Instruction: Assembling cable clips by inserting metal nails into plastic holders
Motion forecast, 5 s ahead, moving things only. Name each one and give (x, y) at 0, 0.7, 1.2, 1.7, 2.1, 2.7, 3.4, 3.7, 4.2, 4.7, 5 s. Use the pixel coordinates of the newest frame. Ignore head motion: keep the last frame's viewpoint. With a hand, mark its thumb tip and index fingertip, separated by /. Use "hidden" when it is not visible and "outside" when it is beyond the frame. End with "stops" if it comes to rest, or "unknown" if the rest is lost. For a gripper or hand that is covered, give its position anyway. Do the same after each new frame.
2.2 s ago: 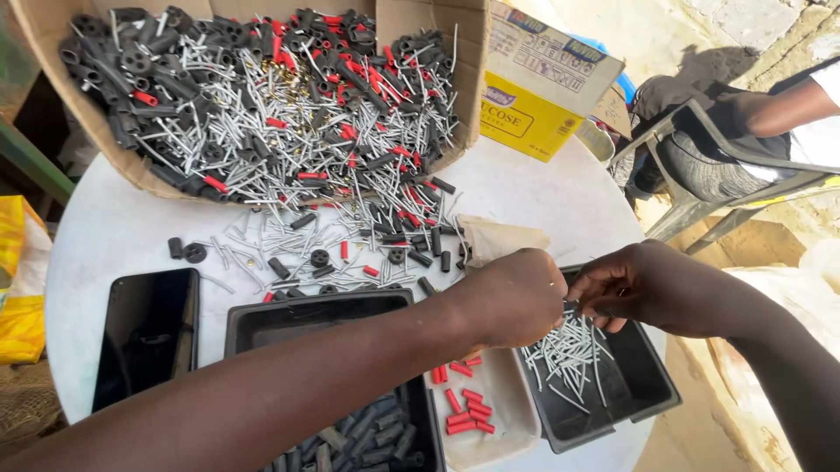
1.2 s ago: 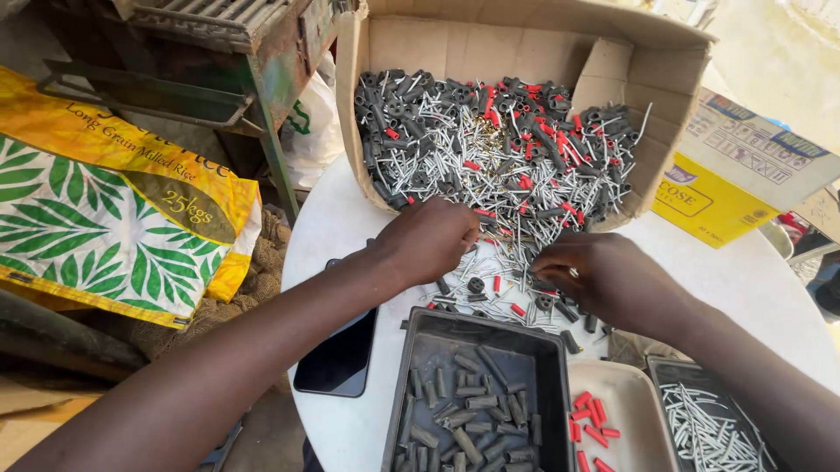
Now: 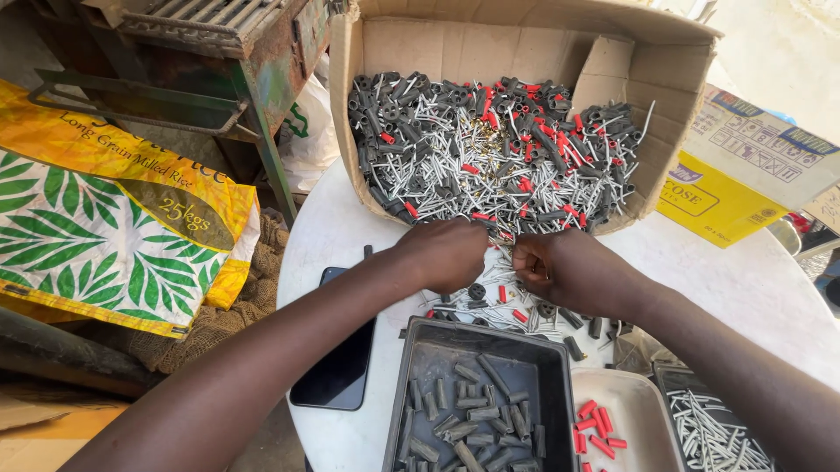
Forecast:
single white-grey pin: hidden hidden hidden hidden (574, 222) (607, 240) hidden hidden hidden hidden hidden
left hand: (471, 262)/(470, 262) (494, 216)/(499, 223) (492, 221)/(492, 230) (474, 249)/(463, 257) (484, 270)/(481, 265) (508, 281)/(508, 268) (759, 378)/(738, 397) (796, 430)/(777, 421) (470, 263)/(482, 278) (480, 267)/(483, 266) (518, 289)/(514, 283)
right hand: (528, 277)/(528, 277) (520, 243)/(516, 233) (505, 267)/(501, 261) (510, 270)/(510, 264) (572, 219)/(568, 215) (590, 251)/(589, 249) (754, 451)/(771, 460) (835, 442)/(812, 438) (619, 333)/(609, 328) (509, 297)/(505, 291) (544, 290)/(549, 291)

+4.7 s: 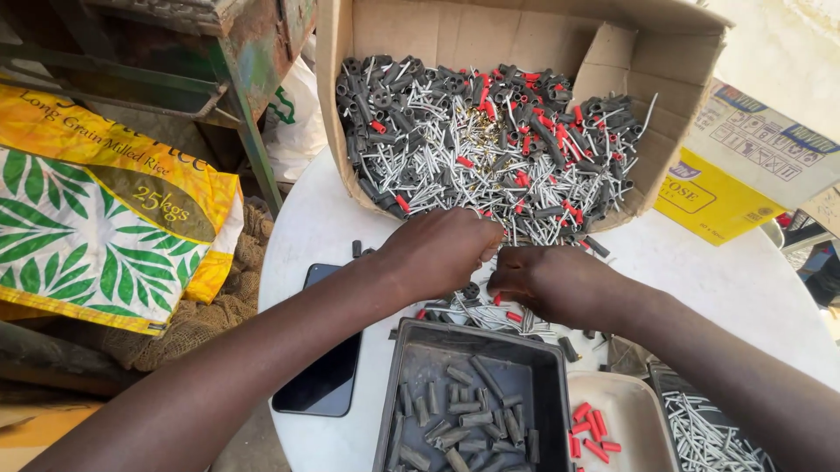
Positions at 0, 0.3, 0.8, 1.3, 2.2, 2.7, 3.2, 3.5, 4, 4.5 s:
left hand: (476, 265)/(479, 264) (515, 289)/(512, 282) (506, 291)/(504, 287) (532, 314)/(526, 302) (529, 279)/(515, 281) (532, 255)/(539, 258) (525, 248)/(533, 251) (534, 256)/(542, 261) (561, 259)/(554, 270) (545, 262)/(542, 259)
right hand: (505, 296)/(500, 290) (542, 290)/(547, 290) (527, 318)/(528, 310) (583, 282)/(579, 282) (559, 295)/(559, 289) (556, 302)/(565, 300) (563, 303)/(565, 300) (562, 308)/(567, 305) (609, 228)/(605, 254) (577, 272)/(585, 264)

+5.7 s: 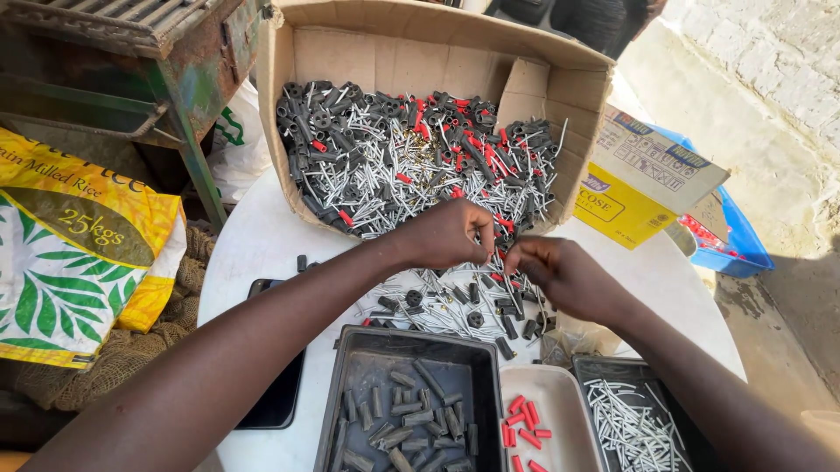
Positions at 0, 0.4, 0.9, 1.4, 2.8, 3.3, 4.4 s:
red plastic sleeve: hidden hidden hidden hidden (446, 471) (513, 424) hidden
left hand: (482, 259)/(488, 260) (486, 254)/(485, 251) (475, 234)/(476, 251) (522, 310)/(524, 331) (436, 437)/(453, 457) (479, 410)/(505, 424) (492, 286)/(487, 294)
right hand: (511, 258)/(510, 275) (502, 273)/(502, 269) (495, 267)/(498, 260) (557, 321)/(555, 348) (513, 285)/(528, 289) (547, 360)/(551, 363) (529, 278)/(529, 271)

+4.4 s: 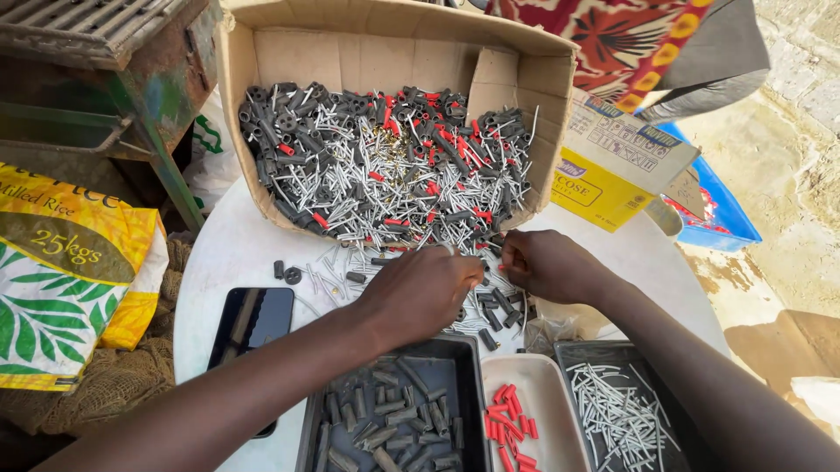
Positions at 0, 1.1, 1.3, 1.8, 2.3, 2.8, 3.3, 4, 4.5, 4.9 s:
left hand: (469, 282)/(465, 291) (489, 245)/(484, 255) (474, 259)/(477, 259) (463, 277)/(472, 258) (477, 200)/(476, 202) (457, 208)/(458, 215) (464, 224)/(462, 224) (476, 212)/(476, 224) (486, 213)/(481, 224) (488, 217)/(484, 214)
right hand: (510, 271)/(511, 265) (539, 237)/(531, 240) (527, 239)/(524, 244) (511, 248)/(507, 249) (520, 237)/(511, 238) (488, 216)/(490, 207) (534, 205)/(531, 216) (491, 239)/(497, 236) (506, 230)/(508, 233) (533, 198)/(534, 229)

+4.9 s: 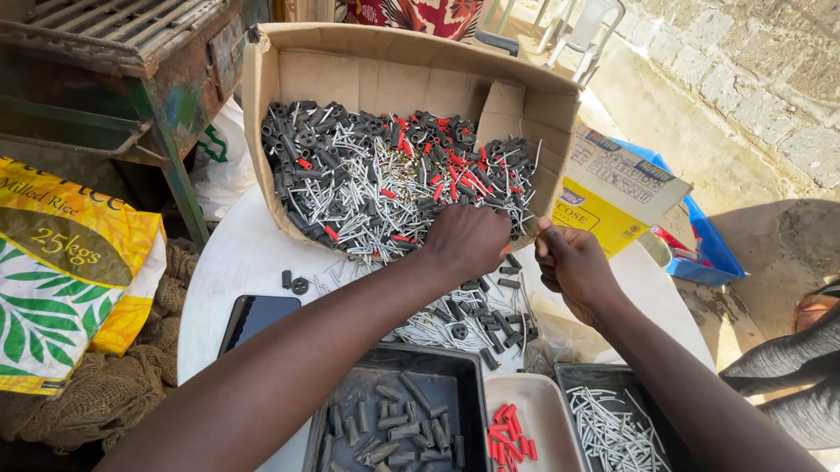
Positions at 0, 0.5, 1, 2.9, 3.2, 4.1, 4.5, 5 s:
left hand: (495, 239)/(491, 236) (474, 211)/(461, 245) (485, 242)/(471, 276) (375, 249)/(381, 250) (376, 244)/(385, 244) (382, 257)/(397, 238) (398, 235)/(392, 233) (400, 240)/(400, 228)
right hand: (541, 223)/(541, 253) (507, 259)/(509, 245) (508, 244)/(513, 246) unknown

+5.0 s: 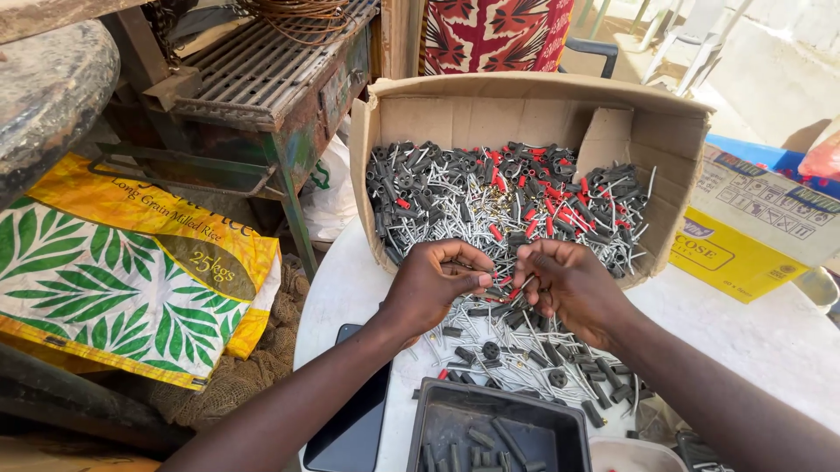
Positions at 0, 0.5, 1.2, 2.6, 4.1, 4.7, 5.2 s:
red plastic sleeve with pin: (516, 291) (499, 281) (507, 288) (502, 286) (517, 290) (500, 311) hidden
left hand: (492, 279)/(491, 265) (491, 285)/(494, 271) (499, 294)/(505, 288) (499, 288)/(504, 279) (518, 296)/(516, 274) (498, 313)/(506, 284) (507, 229)/(506, 229)
right hand: (526, 252)/(516, 259) (506, 282)/(498, 291) (513, 296)/(515, 306) (511, 287)/(507, 286) (527, 287)/(512, 275) (520, 279)/(515, 298) (537, 232)/(546, 235)

